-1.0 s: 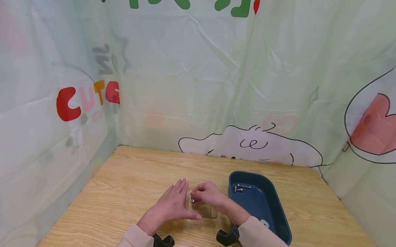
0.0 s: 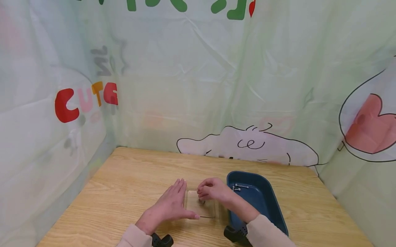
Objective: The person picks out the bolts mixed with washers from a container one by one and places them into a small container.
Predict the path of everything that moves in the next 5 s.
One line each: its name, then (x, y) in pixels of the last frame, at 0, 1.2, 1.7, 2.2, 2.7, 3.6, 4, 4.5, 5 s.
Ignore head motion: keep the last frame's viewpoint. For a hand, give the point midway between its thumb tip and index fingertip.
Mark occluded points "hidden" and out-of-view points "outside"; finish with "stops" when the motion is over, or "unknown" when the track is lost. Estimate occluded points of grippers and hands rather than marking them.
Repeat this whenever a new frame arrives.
right hand: (207, 188) (237, 178) (247, 179) (252, 184) (249, 187) (244, 190) (242, 192) stops

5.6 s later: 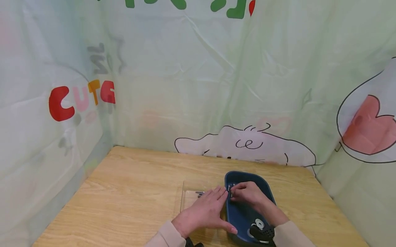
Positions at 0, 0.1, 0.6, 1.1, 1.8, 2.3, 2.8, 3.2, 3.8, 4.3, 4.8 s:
short silver bolt: (233, 194) (233, 194) (234, 189) (233, 185) (226, 183) (212, 186) (200, 192) (196, 194) (196, 196) (188, 207) (188, 207)
left hand: (241, 209) (241, 208) (235, 201) (228, 197) (217, 192) (205, 193) unknown
right hand: (240, 191) (241, 190) (242, 186) (242, 181) (233, 179) (220, 181) (209, 187) (204, 190) (203, 194) (205, 191) (218, 185)

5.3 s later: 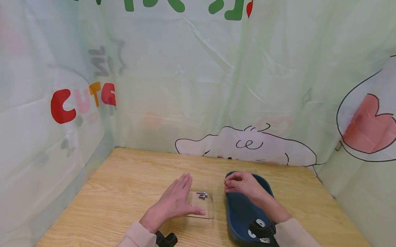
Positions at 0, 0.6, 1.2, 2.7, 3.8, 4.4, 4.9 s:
short silver bolt: (229, 188) (229, 188) (229, 188) (229, 190) (230, 186) (227, 181) (221, 181)
left hand: (207, 192) (217, 193) (232, 199) unknown
right hand: (234, 181) (244, 183) (244, 184) (238, 187) (238, 182) (237, 176) (230, 177)

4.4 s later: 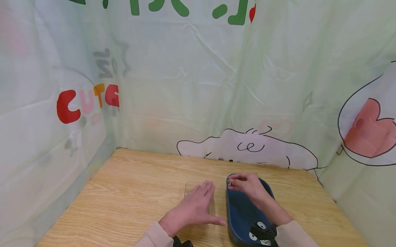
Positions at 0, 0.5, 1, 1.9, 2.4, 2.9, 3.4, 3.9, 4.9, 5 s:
short silver bolt: (229, 183) (223, 183) (217, 186) (203, 192) (197, 198) (196, 209) (196, 209) (196, 209) hidden hidden
right hand: (238, 178) (232, 179) (225, 181) (211, 187) (204, 194) (205, 194) (213, 189) (222, 185) (241, 183) (243, 183)

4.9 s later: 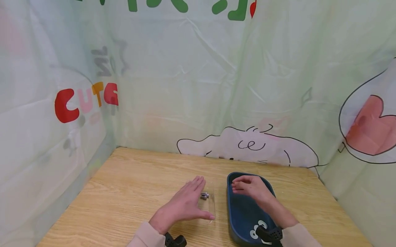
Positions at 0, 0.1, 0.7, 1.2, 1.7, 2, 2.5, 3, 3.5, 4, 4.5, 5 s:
short silver bolt: (238, 186) (238, 186) (238, 186) (238, 186) (238, 186) (237, 186) (234, 186) (232, 188) (230, 191) (231, 192) stops
right hand: (242, 182) (244, 181) (253, 181) (254, 183) (251, 184) (249, 184) (246, 185) (243, 187) (239, 188) (239, 190) stops

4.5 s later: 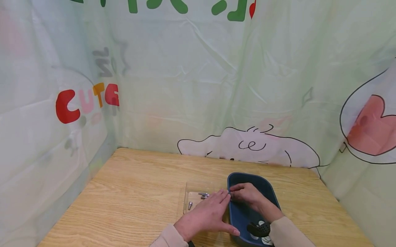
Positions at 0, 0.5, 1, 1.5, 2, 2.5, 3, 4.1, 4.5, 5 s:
short silver bolt: (231, 194) (232, 194) (232, 195) (234, 190) (229, 185) (221, 187) (211, 190) (205, 213) stops
right hand: (239, 192) (239, 192) (240, 190) (241, 185) (237, 179) (228, 180) (218, 184) (208, 192) (215, 188) (225, 181)

